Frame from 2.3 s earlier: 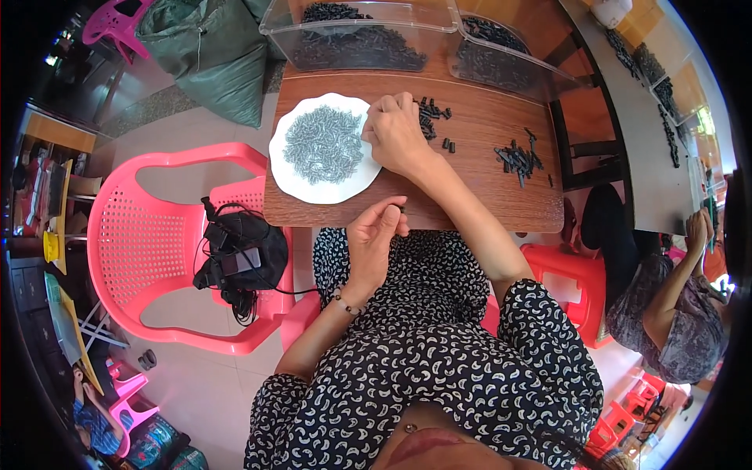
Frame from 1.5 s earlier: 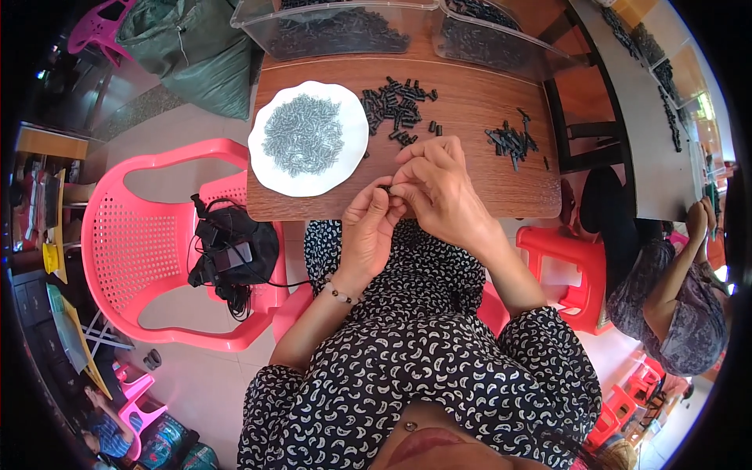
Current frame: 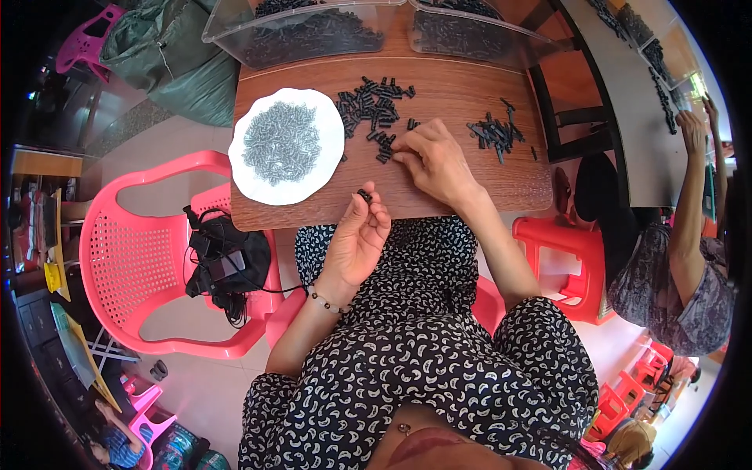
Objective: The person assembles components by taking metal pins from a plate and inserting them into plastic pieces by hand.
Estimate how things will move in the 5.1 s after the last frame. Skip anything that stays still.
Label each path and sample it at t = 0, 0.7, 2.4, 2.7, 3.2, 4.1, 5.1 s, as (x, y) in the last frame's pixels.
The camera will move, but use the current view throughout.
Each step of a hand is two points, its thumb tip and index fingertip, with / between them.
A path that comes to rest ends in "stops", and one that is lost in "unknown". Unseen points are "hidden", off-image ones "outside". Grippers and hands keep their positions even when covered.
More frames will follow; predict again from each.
black plastic tube piece: (364, 195) (364, 195) (391, 203) (392, 205) (395, 213) (401, 216) (409, 229)
left hand: (353, 197)/(368, 185) (352, 196)/(367, 189) (381, 205)/(396, 196) (383, 209)/(398, 200) (388, 218)/(398, 215) (391, 221)/(404, 214) (395, 231)/(414, 227)
right hand: (405, 154)/(401, 147) (400, 148)/(397, 139) (416, 222)/(419, 214) (416, 225)/(419, 217) (415, 228)/(417, 221) (412, 233)/(417, 226) (415, 250)/(399, 218)

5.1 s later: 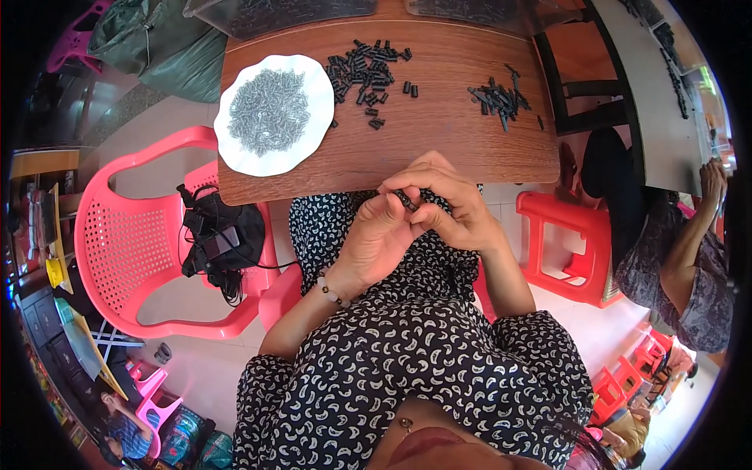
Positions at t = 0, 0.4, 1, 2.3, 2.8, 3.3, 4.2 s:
left hand: (389, 201)/(409, 196) (389, 203)/(410, 198) (395, 204)/(418, 203) (390, 202)/(405, 198) (393, 203)/(416, 201) (391, 197)/(410, 188) (390, 191)/(410, 177)
right hand: (410, 222)/(392, 186) (410, 222)/(394, 188) (407, 220)/(398, 191) (409, 215)/(402, 186) (409, 217)/(405, 190) (411, 216)/(406, 171) (411, 203)/(420, 188)

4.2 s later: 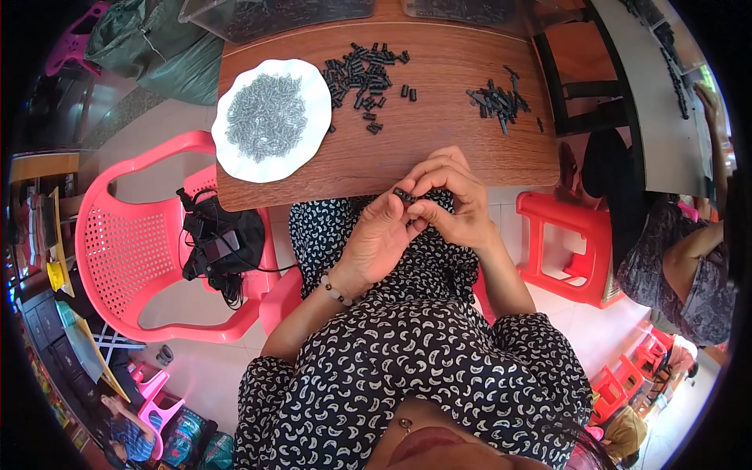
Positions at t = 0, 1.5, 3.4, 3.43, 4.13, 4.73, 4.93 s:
black plastic tube piece: hidden (376, 129) (373, 178) (374, 178) (374, 177) (355, 171) (349, 170)
left hand: (390, 198)/(410, 183) (364, 151)/(385, 158) (361, 171)/(383, 167) (361, 171)/(384, 167) (363, 171)/(384, 168) stops
right hand: (411, 209)/(420, 194) (380, 118)/(386, 111) (320, 131)/(311, 129) (320, 133)/(312, 131) (319, 132)/(317, 130) stops

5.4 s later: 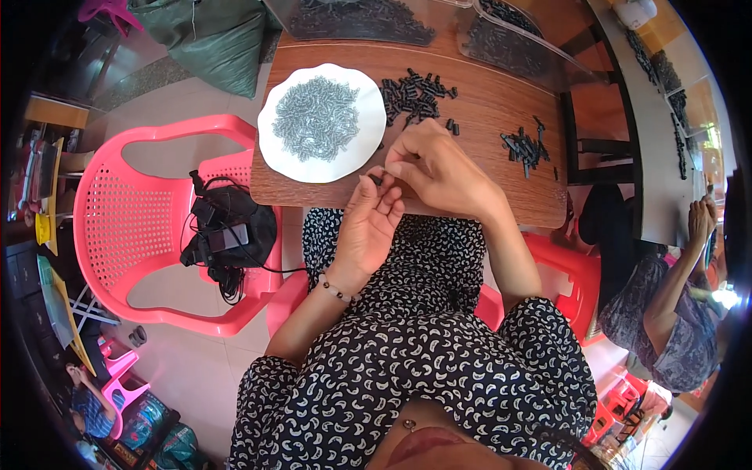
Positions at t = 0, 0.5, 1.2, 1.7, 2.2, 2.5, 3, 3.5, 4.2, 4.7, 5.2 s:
black plastic tube piece: (375, 179) (386, 184) (391, 186) (388, 184) (393, 187) (397, 188) (395, 188) (390, 182) (412, 184) (416, 188) (422, 190)
small black plastic insert: hidden hidden (418, 154) (418, 154) (418, 154) (418, 154) (418, 153) (417, 153) (438, 195) stops
small metal pin: (384, 172) (398, 187) (400, 192) hidden hidden hidden hidden hidden hidden hidden hidden
left hand: (363, 180)/(380, 171) (373, 186)/(387, 174) (378, 189)/(391, 180) (377, 187)/(388, 178) (386, 190)/(399, 184) (383, 188)/(398, 185) (381, 187)/(395, 183) (378, 183)/(393, 177) (398, 186)/(415, 175) (402, 188)/(419, 183) (407, 189)/(424, 184)
right hand: (398, 168)/(400, 163) (416, 188)/(418, 181) (417, 191)/(419, 187) (413, 188)/(417, 184) (409, 187)/(413, 182) (441, 166)/(445, 164) (426, 162)/(430, 152) (425, 160)/(429, 153) (444, 204)/(439, 192) (441, 202)/(441, 189) (442, 206)/(442, 198)

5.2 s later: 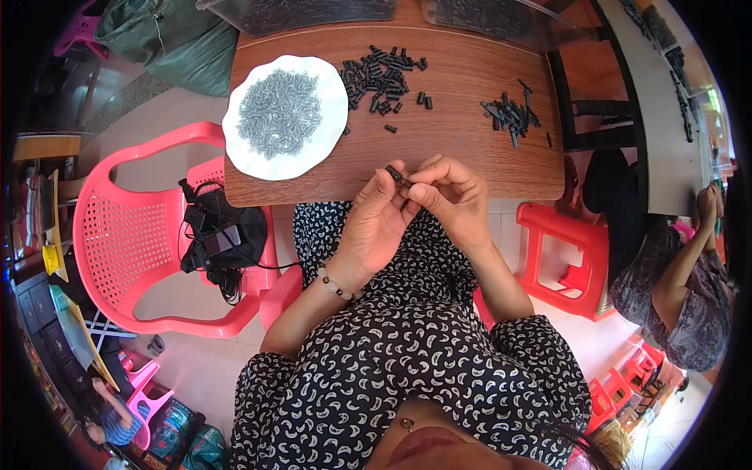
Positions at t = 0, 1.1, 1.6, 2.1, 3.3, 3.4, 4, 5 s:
black plastic tube piece: (394, 174) (400, 186) (402, 195) (410, 202) (409, 199) (410, 199) (400, 185) hidden
small black plastic insert: (405, 182) (409, 194) (411, 204) hidden hidden hidden hidden hidden
left hand: (375, 175)/(396, 167) (387, 190)/(402, 185) (387, 196)/(405, 193) (393, 201)/(415, 197) (393, 197)/(413, 196) (396, 197)/(415, 197) (380, 184)/(400, 177) (374, 155)/(387, 137)
right hand: (415, 189)/(415, 180) (408, 203)/(413, 196) (407, 213)/(402, 169) (413, 220)/(398, 189) (408, 213)/(403, 187) (408, 213)/(404, 187) (412, 205)/(421, 170) (496, 36)/(509, 30)

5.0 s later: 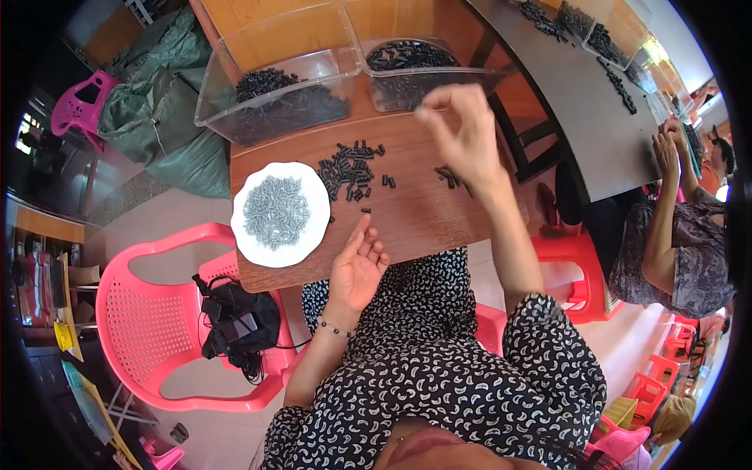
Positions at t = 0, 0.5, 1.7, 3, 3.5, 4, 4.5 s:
black plastic tube piece: (365, 210) (365, 210) (365, 210) (353, 256) (355, 258) (357, 260) (350, 258)
left hand: (357, 233)/(365, 217) (360, 238)/(367, 228) (356, 240)/(365, 228) (344, 254)/(354, 248) (336, 266)/(347, 257) (349, 261)/(362, 251) (341, 259)/(356, 251)
right hand: (424, 114)/(432, 106) (420, 96)/(420, 85) (385, 212)/(382, 204) (357, 253)/(353, 249) (282, 232)/(285, 222) (311, 208)/(306, 203) (314, 207)/(312, 205)

